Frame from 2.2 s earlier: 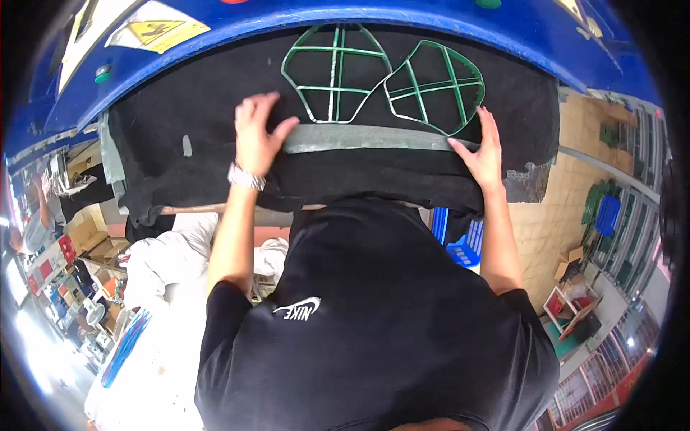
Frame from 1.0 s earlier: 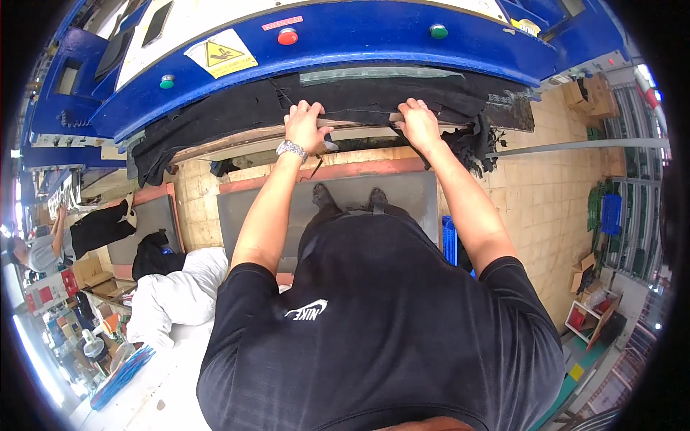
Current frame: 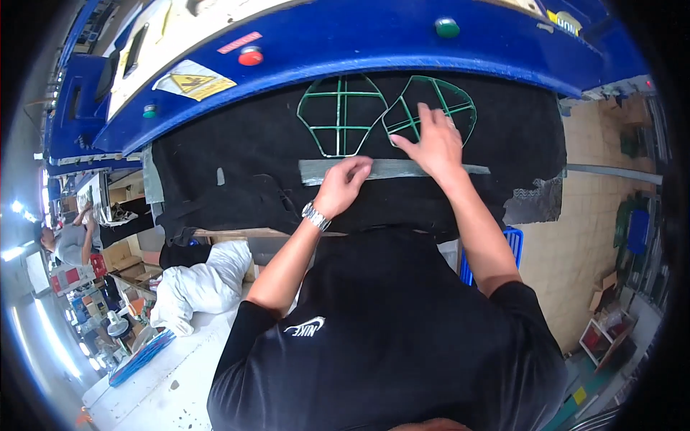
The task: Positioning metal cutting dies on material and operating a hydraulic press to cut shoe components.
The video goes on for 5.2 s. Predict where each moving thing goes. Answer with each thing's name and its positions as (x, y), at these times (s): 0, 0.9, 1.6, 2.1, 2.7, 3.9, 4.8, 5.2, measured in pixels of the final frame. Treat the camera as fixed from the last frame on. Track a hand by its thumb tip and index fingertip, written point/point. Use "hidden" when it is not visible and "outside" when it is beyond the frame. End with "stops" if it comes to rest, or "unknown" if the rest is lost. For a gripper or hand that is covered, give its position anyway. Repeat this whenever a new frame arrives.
green symmetric metal cutting die: (342, 115) (342, 115) (342, 115) (343, 136) (334, 133) stops
green asymmetric metal cutting die: (430, 113) (513, 146) (517, 150) (517, 150) (517, 150) (517, 150) (517, 150) hidden
black cut shoe piece: hidden (446, 154) (414, 185) (424, 199) (424, 199) (420, 193) (386, 193) (318, 304)
black cut shoe piece: hidden hidden hidden (348, 139) (298, 193) (419, 187) (382, 192) (317, 302)
left hand: (369, 171)/(369, 166) (425, 168)/(414, 173) (383, 190)/(385, 195) (318, 176)/(325, 170) (280, 204)/(279, 192) (377, 201)/(373, 204) (366, 226)/(354, 223) (329, 328)/(324, 317)
right hand: (400, 139)/(424, 108) (491, 167)/(504, 143) (436, 141)/(444, 139) (359, 183)/(353, 146) (359, 171)/(358, 133) (449, 166)/(456, 156) (414, 169)/(414, 147) (293, 284)/(289, 277)

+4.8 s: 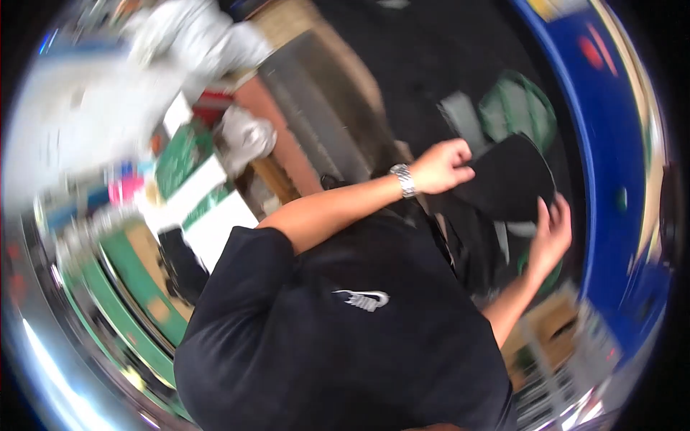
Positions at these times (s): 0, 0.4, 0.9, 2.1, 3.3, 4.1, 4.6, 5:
green asymmetric metal cutting die: (539, 269) hidden hidden (549, 262) (532, 306) (546, 259) (537, 250) (534, 254)
black cut shoe piece: (507, 181) (324, 163) (237, 227) hidden hidden hidden hidden hidden
black cut shoe piece: (509, 178) (325, 160) (232, 232) hidden hidden hidden hidden hidden
left hand: (470, 175)/(464, 161) (302, 194)/(309, 180) (257, 227)/(258, 221) (305, 118)/(309, 114) (503, 205)/(503, 203) (509, 237)/(524, 227) (501, 243)/(525, 225) (502, 249)/(525, 229)
right hand: (540, 200)/(552, 193) (338, 122)/(341, 113) (208, 232)/(206, 230) (516, 254)/(529, 255) (510, 304)/(529, 305) (520, 259)/(545, 262) (509, 273)/(531, 274) (507, 275)/(531, 276)

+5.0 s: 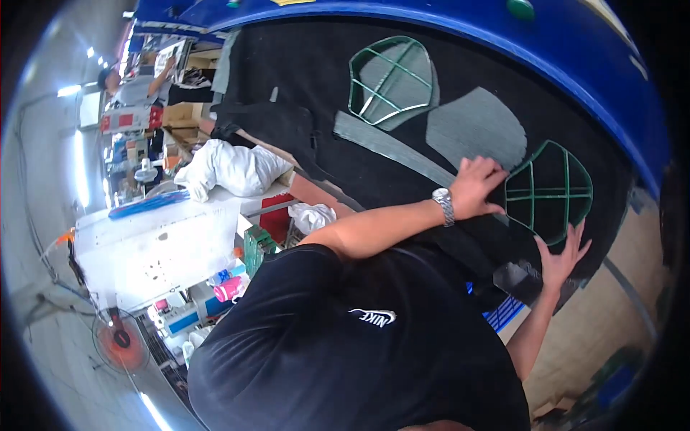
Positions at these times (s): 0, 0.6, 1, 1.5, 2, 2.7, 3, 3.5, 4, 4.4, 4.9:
green symmetric metal cutting die: (390, 80) (390, 80) (390, 80) (390, 80) (390, 80) (390, 81) (373, 77) (293, 73) (264, 76) (258, 71) (258, 71)
green asymmetric metal cutting die: (548, 193) (552, 194) (492, 164) (344, 144) (513, 171) (480, 133) stops
large black material sheet: (367, 172) (367, 172) (367, 172) (354, 112) (363, 111) (363, 111) (363, 111) (363, 111) (363, 111) (334, 143) (330, 124)
left hand: (497, 214)/(506, 174) (480, 192)/(486, 165) (308, 121)/(299, 101) (257, 166)/(255, 155) (285, 113)/(280, 106) (294, 112)/(287, 107) (292, 110)/(286, 106) (305, 104)/(308, 79) (304, 106)/(305, 75) (306, 105)/(305, 75) (319, 97)/(318, 67)
right hand: (541, 237)/(570, 221) (545, 241)/(571, 225) (501, 225)/(530, 195) (372, 195)/(388, 160) (504, 224)/(537, 220) (410, 142)/(423, 106) (391, 142)/(400, 105) (331, 121)/(335, 90) (342, 116)/(358, 97) (389, 44)/(412, 53) (411, 36)/(425, 44)

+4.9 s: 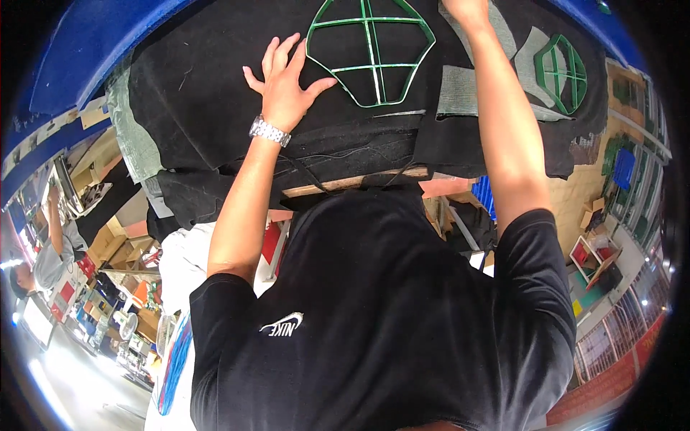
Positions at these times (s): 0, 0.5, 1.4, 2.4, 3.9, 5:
green symmetric metal cutting die: (370, 45) (367, 41) (367, 54) (347, 55) stops
green asymmetric metal cutting die: (561, 74) (561, 74) (561, 74) (556, 66) (539, 51) (159, 157)
large black material sheet: (345, 113) (332, 114) (332, 114) (332, 114) (285, 124) (329, 119)
left hand: (333, 84)/(307, 44) (309, 102)/(282, 68) (343, 93)/(314, 56) (167, 154)/(152, 159) (195, 200)/(174, 186) (182, 196)/(175, 193)
right hand: outside (406, 104)/(417, 53) (410, 102)/(420, 59) (545, 80)/(555, 70) (541, 80)/(553, 68) (250, 128)/(207, 120)

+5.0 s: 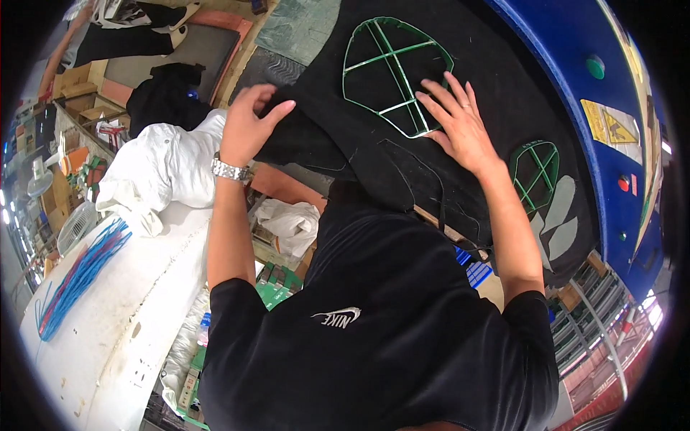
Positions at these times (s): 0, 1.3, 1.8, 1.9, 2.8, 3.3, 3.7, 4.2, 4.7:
green asymmetric metal cutting die: (397, 75) (396, 86) (403, 85) (409, 86) (429, 55) stops
large black material sheet: (442, 167) (442, 167) (442, 167) (442, 167) (453, 145) (472, 127) (472, 127) (454, 155) (456, 151)
sliding press table with grey-green cutting board: (538, 232) (538, 232) (538, 232) (538, 232) (538, 232) (538, 232) (441, 155) (462, 121) (479, 127)
left hand: (295, 109)/(279, 96) (326, 113)/(327, 84) (324, 98)/(327, 67) (327, 69)/(327, 39) outside outside (339, 109)/(338, 101) (410, 177)/(423, 161) (416, 153)/(431, 139)
right hand: (431, 136)/(421, 95) (419, 142)/(422, 91) (420, 142)/(427, 90) (428, 140)/(440, 89) (529, 86)/(535, 84) (508, 137)/(522, 126) (444, 213)/(448, 209) (451, 202)/(465, 194) (459, 174)/(476, 166)

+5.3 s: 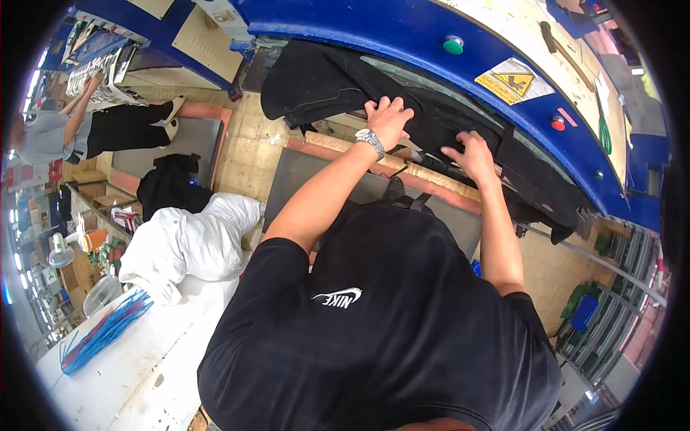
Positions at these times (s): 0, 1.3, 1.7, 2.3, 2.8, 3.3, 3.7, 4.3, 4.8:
green symmetric metal cutting die: hidden (481, 121) (516, 143) (536, 161) (536, 161) (536, 161) hidden hidden hidden
green asymmetric metal cutting die: (363, 40) (363, 40) (363, 40) (363, 40) (363, 40) (326, 85) (309, 49) (344, 48) (344, 56)
sliding press table with grey-green cutting board: (431, 88) (369, 143) stops
black cut shoe piece: hidden hidden (470, 142) (473, 147) (438, 144) (394, 187) (394, 187) hidden hidden
black cut shoe piece: hidden hidden hidden hidden hidden hidden (339, 99) (347, 87) (281, 95)
left hand: (406, 136)/(410, 120) (447, 140)/(448, 136) (458, 150)/(451, 150) (457, 164)/(447, 156) (422, 172)/(422, 168) (349, 140)/(348, 134) (338, 113)/(322, 107) (332, 97)/(318, 95) (289, 115)/(277, 110)
right hand: (447, 148)/(459, 140) (464, 159)/(472, 128) (508, 181)/(515, 150) (482, 127)/(494, 121) (454, 118)/(454, 105) (377, 122)/(348, 100) (362, 83)/(335, 54) (378, 84)/(361, 51) (369, 87)/(354, 59)

